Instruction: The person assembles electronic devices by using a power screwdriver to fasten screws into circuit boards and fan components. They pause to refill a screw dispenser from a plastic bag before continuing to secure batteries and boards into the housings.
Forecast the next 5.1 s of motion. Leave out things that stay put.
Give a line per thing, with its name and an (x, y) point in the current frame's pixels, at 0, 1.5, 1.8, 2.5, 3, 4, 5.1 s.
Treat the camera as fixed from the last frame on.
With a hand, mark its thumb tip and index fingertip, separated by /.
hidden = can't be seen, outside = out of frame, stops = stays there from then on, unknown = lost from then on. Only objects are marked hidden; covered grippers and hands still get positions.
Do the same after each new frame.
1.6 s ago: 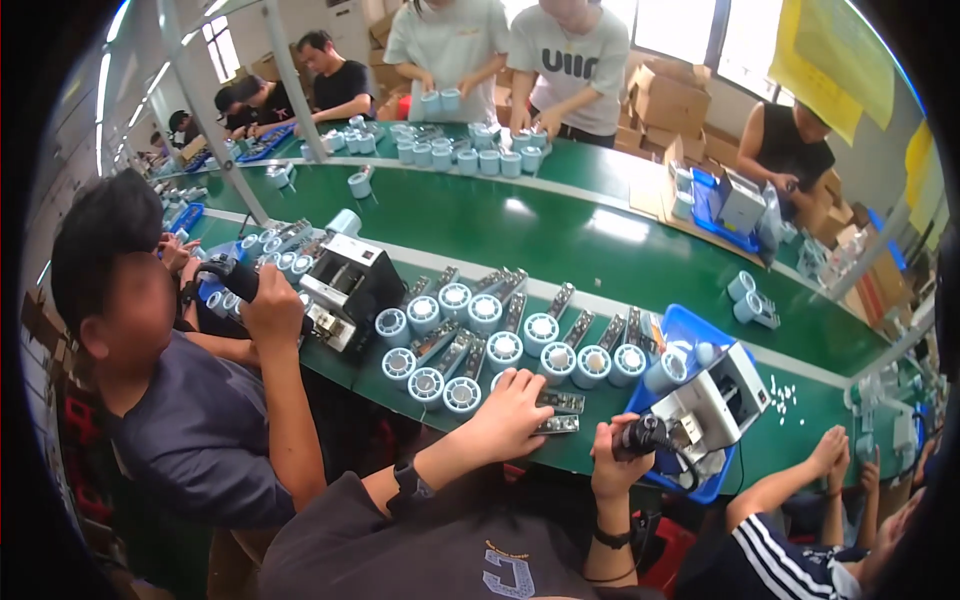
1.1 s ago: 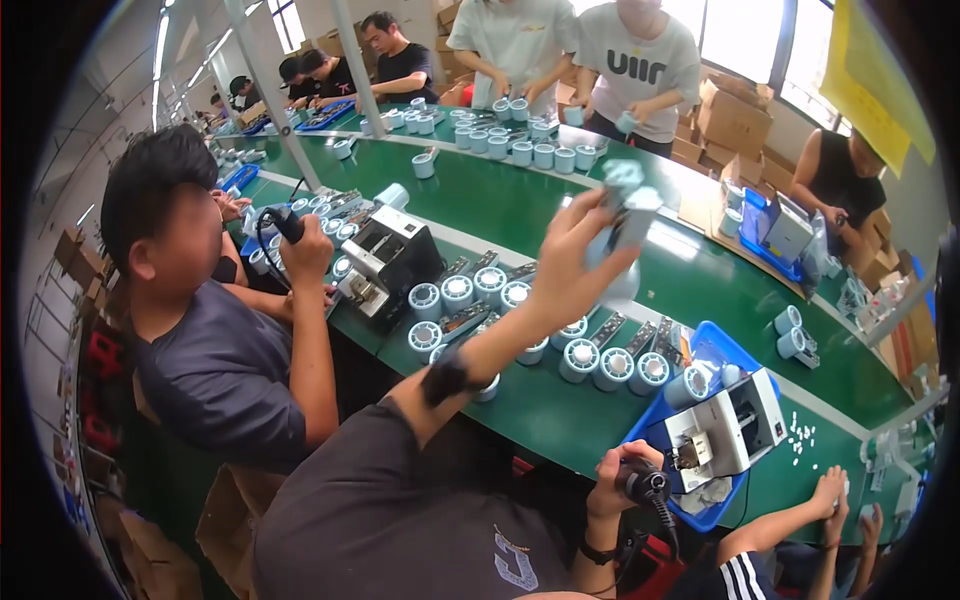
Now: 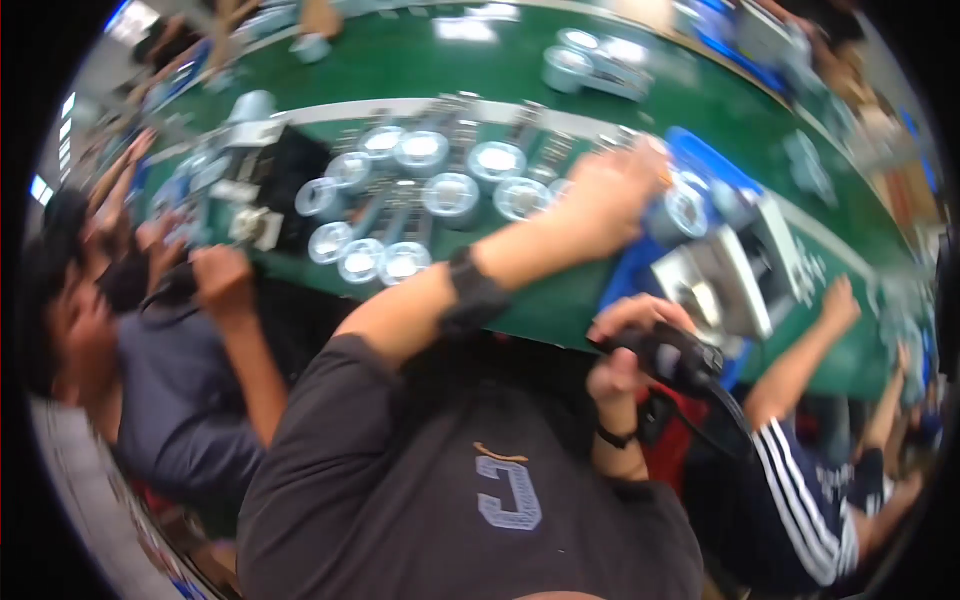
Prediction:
black power screwdriver: (669, 354) (684, 367) (674, 362) (675, 365) (679, 356) (583, 365) (562, 355)
light blue handheld fan with orange battery: (674, 196) (536, 296) (539, 297) (519, 298) (512, 301) (514, 311) (516, 310)
left hand: (636, 222)/(659, 177) (519, 346)/(535, 332) (525, 328)/(529, 283) (498, 325)/(520, 280) (532, 304)/(532, 248) (510, 309)/(527, 277) (518, 305)/(530, 278)
right hand: (623, 356)/(668, 296) (668, 352)/(702, 307) (659, 349)/(697, 306) (667, 357)/(700, 309) (682, 360)/(702, 301) (599, 429)/(635, 332) (557, 432)/(609, 327)

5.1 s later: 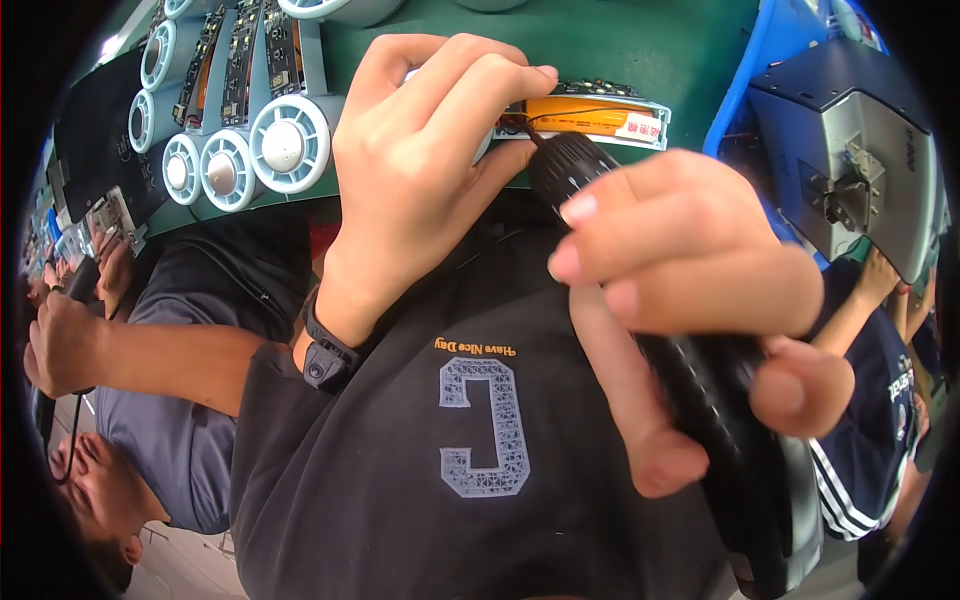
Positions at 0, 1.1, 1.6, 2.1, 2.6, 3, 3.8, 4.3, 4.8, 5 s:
black power screwdriver: (690, 360) (767, 336) (753, 358) (751, 358) (794, 314) (795, 318) (789, 345) (817, 394) (928, 380) (927, 362)
light blue handheld fan with orange battery: (510, 117) (520, 121) (523, 122) (522, 113) (526, 113) (522, 112) (524, 114) (530, 123) (547, 116) (544, 112)
left hand: (520, 128)/(538, 76) (522, 121)/(544, 87) (510, 131)/(540, 111) (526, 127)/(530, 103) (526, 125)/(535, 114) (525, 127)/(525, 122) (528, 128)/(540, 118) (520, 135)/(553, 103) (539, 137)/(578, 102) (536, 134)/(570, 96)
right hand: (664, 539)/(861, 485) (759, 494)/(856, 369) (752, 476)/(842, 395) (739, 491)/(839, 406) (826, 435)/(888, 329) (828, 435)/(885, 332) (781, 471)/(885, 361) (825, 537)/(920, 441) unknown

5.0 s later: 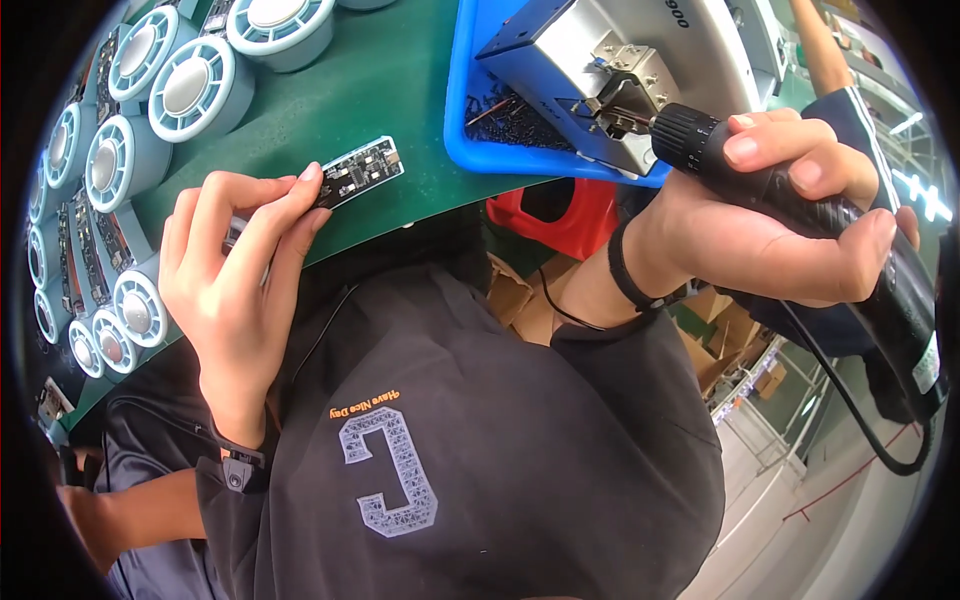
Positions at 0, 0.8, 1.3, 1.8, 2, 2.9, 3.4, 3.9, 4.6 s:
black power screwdriver: (818, 217) (702, 256) (664, 194) (614, 197) (631, 210) (755, 273) (627, 277) (577, 287) (776, 288)
light blue handheld fan with orange battery: (303, 195) (304, 200) (319, 194) (315, 200) (314, 200) (316, 200) (314, 202) (321, 199) (332, 194)
right hand: (898, 245)/(889, 173) (852, 328)/(865, 209) (810, 200)/(785, 57) (762, 218)/(708, 29) (780, 273)/(746, 83) (863, 309)/(821, 209) (744, 318)/(799, 146) (693, 330)/(751, 134) (853, 408)/(887, 320)

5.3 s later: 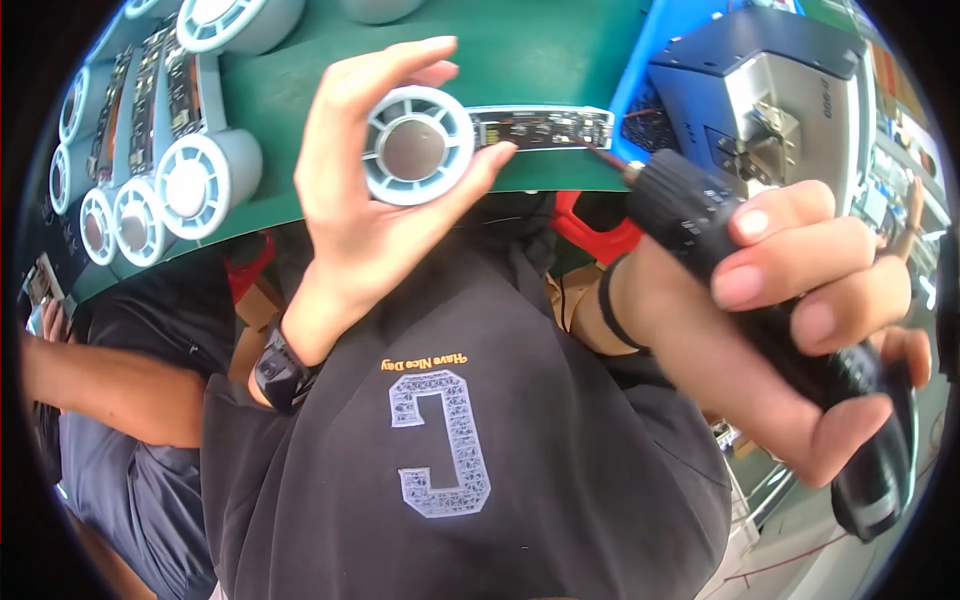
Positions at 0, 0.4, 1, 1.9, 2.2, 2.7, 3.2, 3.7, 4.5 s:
black power screwdriver: (780, 315) (730, 301) (774, 339) (741, 403) (744, 401) (741, 387) (726, 325) (702, 270) (806, 319)
light blue handheld fan with orange battery: (470, 135) (494, 141) (496, 141) (481, 136) (476, 138) (480, 141) (480, 139) (494, 135) (470, 137)
left hand: (486, 143)/(441, 40) (501, 150)/(472, 62) (490, 174)/(491, 112) (477, 194)/(481, 173) (477, 197)/(489, 165) (479, 202)/(504, 155) (495, 161)/(487, 32) (469, 149)/(497, 59) (483, 144)/(474, 66)

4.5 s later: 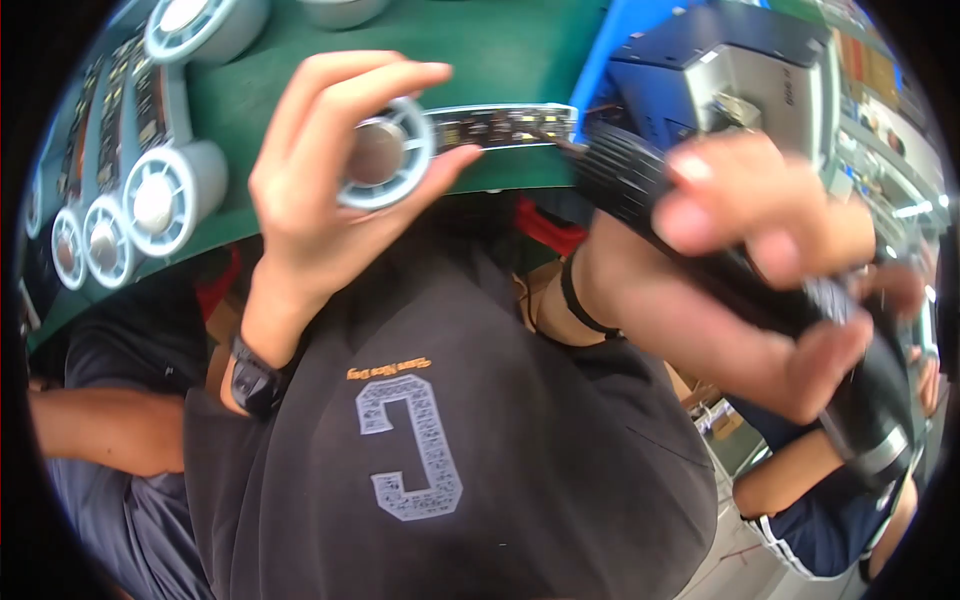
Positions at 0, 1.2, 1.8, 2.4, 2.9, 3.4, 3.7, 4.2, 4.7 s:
black power screwdriver: (765, 277) (725, 325) (660, 309) (569, 351) (626, 510) (270, 302) (236, 255) (241, 243) hidden
light blue handheld fan with orange battery: (435, 138) (450, 138) (463, 132) (431, 142) (397, 152) (386, 153) stops
left hand: (451, 143)/(449, 68) (463, 148)/(460, 68) (451, 142)/(475, 75) (405, 161)/(414, 104) (355, 248)/(354, 243) (267, 270)/(263, 252) (298, 297)/(300, 289) (271, 284)/(275, 274) (275, 308)/(270, 294)
right hand: (853, 396)/(910, 314) (830, 434)/(841, 364) (793, 409)/(878, 286) (623, 340)/(762, 259) (644, 523)/(715, 469) (300, 275)/(256, 272) (251, 250)/(230, 247) (258, 235)/(248, 221) (259, 223)/(241, 212)

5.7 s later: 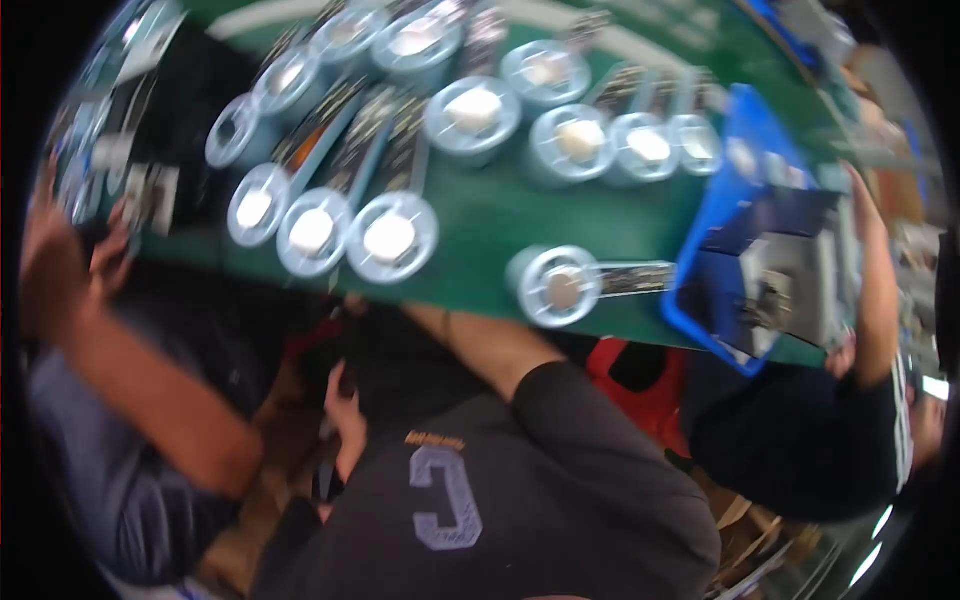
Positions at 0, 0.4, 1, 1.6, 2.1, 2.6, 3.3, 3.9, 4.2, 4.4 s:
smartphone: hidden (357, 373) (352, 389) (357, 396) (363, 390) (353, 405) (332, 381) (334, 370) (332, 372) (343, 387)
left hand: (357, 386)/(345, 361) (368, 365)/(358, 355) (352, 395)/(348, 377) (366, 392)/(354, 369) (367, 387)/(352, 375) (343, 400)/(355, 394) (312, 376)/(339, 362) (311, 365)/(336, 349) (310, 367)/(335, 352) (324, 389)/(343, 378)
right hand: (370, 317)/(343, 290) (371, 307)/(340, 280) (375, 312)/(370, 289) stops

